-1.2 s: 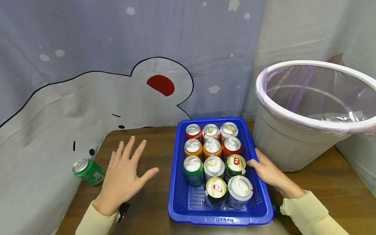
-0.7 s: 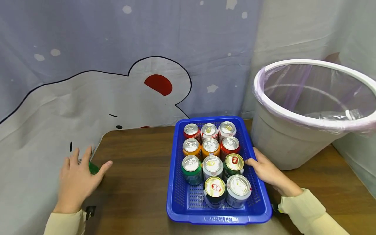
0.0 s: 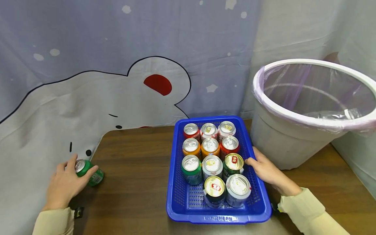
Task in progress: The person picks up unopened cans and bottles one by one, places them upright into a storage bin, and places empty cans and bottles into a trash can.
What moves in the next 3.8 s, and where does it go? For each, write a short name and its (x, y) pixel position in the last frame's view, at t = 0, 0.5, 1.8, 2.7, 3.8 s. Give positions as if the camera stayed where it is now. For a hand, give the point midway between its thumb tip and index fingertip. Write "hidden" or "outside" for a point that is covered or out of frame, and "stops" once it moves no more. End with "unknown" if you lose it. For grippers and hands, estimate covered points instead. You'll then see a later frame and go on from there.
green soda can: (89, 172) (89, 172) (102, 169) (151, 182) (189, 194)
left hand: (87, 159) (88, 165) (105, 166) (154, 178) (192, 191)

